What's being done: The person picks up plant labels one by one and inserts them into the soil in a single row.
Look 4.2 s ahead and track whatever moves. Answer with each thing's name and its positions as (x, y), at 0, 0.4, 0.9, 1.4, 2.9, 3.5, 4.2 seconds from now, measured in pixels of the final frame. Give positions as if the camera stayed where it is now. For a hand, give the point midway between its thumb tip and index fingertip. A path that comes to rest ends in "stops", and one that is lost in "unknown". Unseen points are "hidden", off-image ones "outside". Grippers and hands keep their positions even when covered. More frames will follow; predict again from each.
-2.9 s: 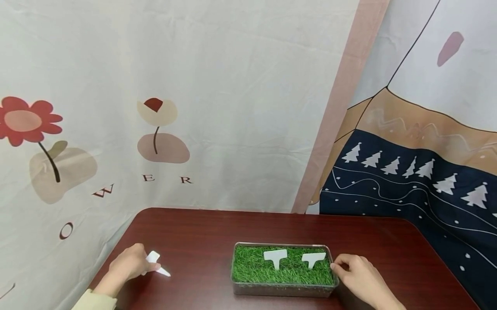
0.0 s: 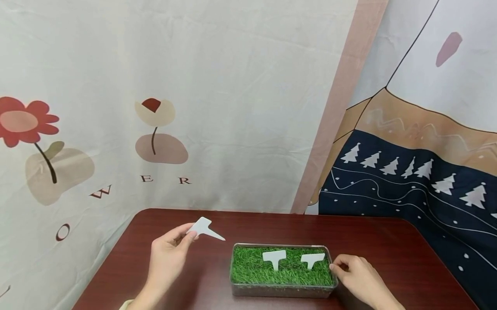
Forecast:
white T-shaped plant label: (203, 229) (212, 230) (222, 232) (231, 240) (241, 255) (244, 257) (247, 259)
left hand: (189, 229) (197, 230) (207, 233) (217, 239) (227, 252) (230, 253) (234, 255)

